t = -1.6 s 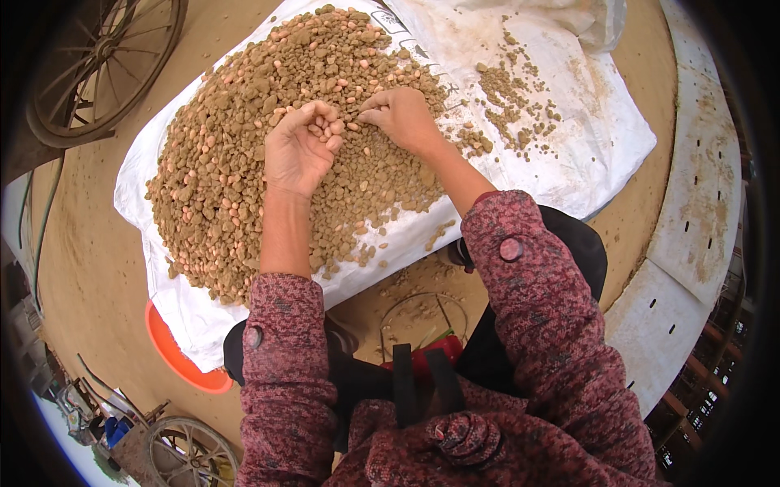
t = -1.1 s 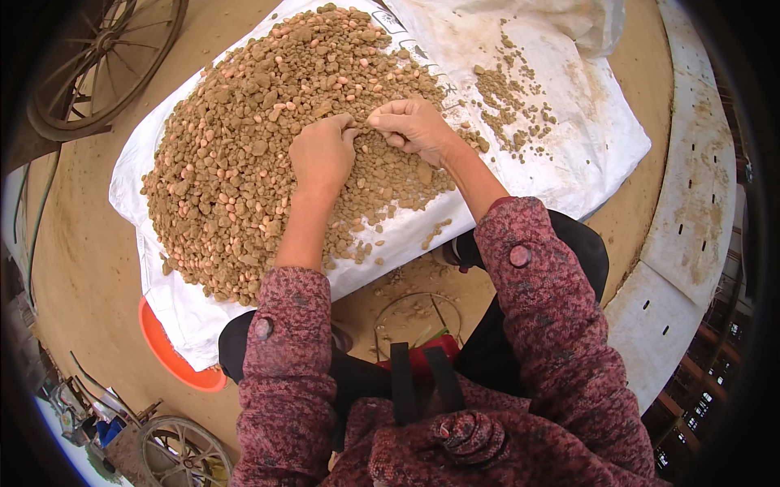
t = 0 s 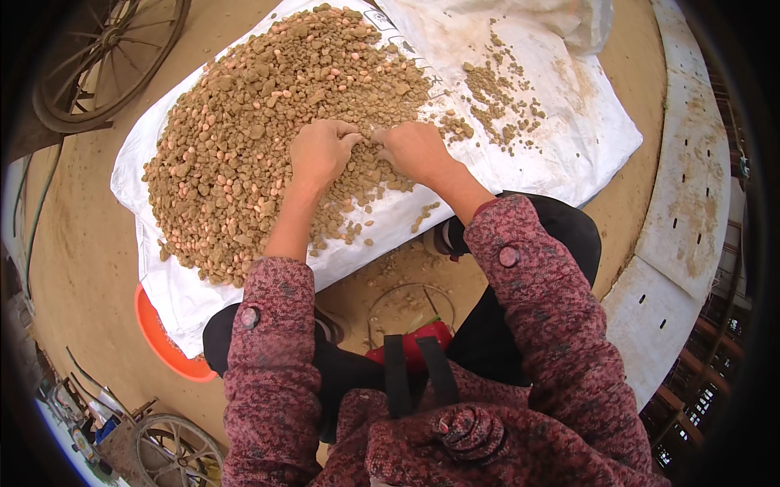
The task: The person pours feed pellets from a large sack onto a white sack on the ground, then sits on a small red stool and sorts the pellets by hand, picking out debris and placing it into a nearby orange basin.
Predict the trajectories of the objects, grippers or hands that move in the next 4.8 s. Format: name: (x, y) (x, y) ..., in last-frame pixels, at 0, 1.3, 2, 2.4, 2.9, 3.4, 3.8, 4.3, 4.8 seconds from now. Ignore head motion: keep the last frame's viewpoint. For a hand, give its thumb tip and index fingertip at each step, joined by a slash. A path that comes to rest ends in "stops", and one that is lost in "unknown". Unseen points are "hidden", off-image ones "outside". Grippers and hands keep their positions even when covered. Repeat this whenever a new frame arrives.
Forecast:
handful of pink pellets: hidden hidden (288, 145) (267, 195) (246, 259) (232, 316) hidden hidden hidden
left hand: (357, 135)/(350, 130) (358, 132)/(356, 123) (295, 114)/(290, 129) (325, 201)/(318, 198) (324, 209)/(322, 212) (208, 306)/(212, 303) (134, 383)/(150, 358) (201, 242)/(203, 215) (298, 222)/(300, 210)
right hand: (385, 151)/(388, 148) (380, 117)/(376, 124) (373, 146)/(369, 146) (371, 148)/(369, 154) (369, 161)/(374, 165) (276, 218)/(265, 238) (128, 338)/(143, 323) (369, 274)/(364, 264) (322, 247)/(313, 243)

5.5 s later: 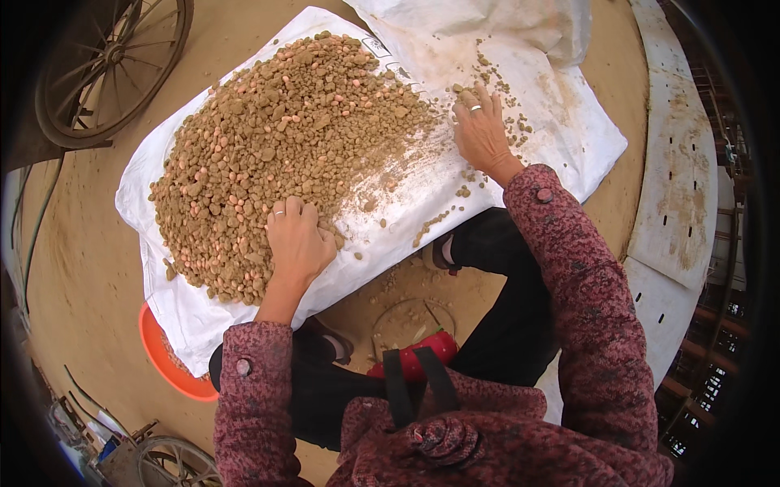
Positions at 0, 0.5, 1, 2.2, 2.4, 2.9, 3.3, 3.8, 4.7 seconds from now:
bunch of brown dirt clods: hidden hidden (386, 140) (386, 140) (385, 145) (456, 101) (487, 114) stops
left hand: (317, 229)/(314, 221) (313, 198)/(313, 183) (318, 169)/(317, 161) (335, 179)/(333, 174) (338, 175)/(337, 169) (466, 107)/(461, 103) (400, 97)/(395, 92) (385, 139)/(386, 129) (363, 94)/(361, 83)
right hand: (448, 122)/(450, 111) (342, 177)/(344, 168) (351, 189)/(349, 185) (527, 124)/(523, 123) (507, 143)/(502, 141) (477, 138)/(479, 138) (481, 145)/(481, 145) (456, 146)/(456, 141) (370, 95)/(380, 92)

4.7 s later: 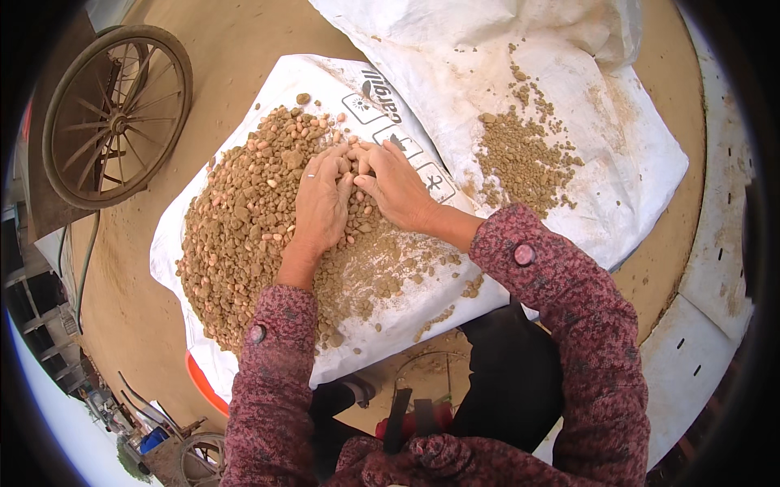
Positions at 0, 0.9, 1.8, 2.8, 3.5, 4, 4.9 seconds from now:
left hand: (351, 176)/(348, 161) (330, 303)/(328, 295) (312, 223)/(320, 230) (355, 205)/(347, 201) (334, 186)/(337, 183) (346, 179)/(343, 178) (335, 171)/(340, 179)
right hand: (358, 178)/(371, 172) (390, 192)/(387, 181) (377, 202)/(378, 205) (367, 195)/(369, 189) (369, 187)/(364, 184) (356, 186)/(355, 185) (359, 146)/(368, 142)

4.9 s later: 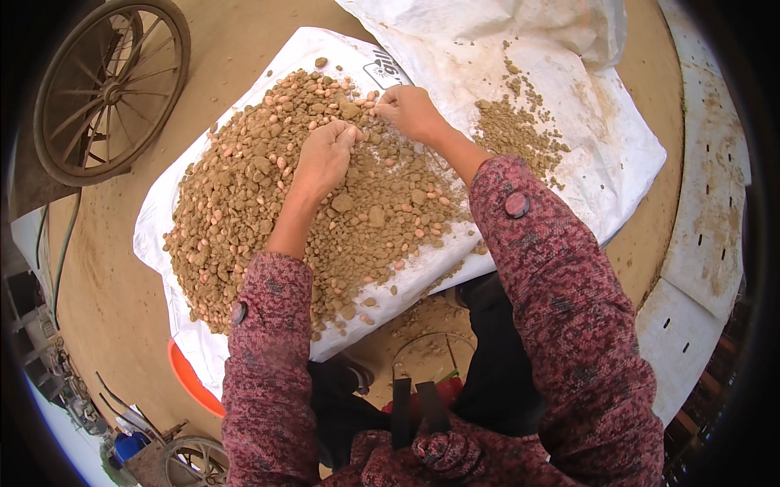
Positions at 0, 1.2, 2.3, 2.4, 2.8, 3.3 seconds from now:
left hand: (354, 131)/(356, 141) (375, 123)/(372, 121) (370, 172)/(365, 177) (377, 177)/(372, 179) (408, 206)/(399, 198) (375, 182)/(377, 194)
right hand: (374, 113)/(382, 111) (396, 148)/(396, 150) (443, 194)/(452, 191) (441, 197)/(450, 190) (483, 164)/(475, 175) (463, 184)/(469, 181)

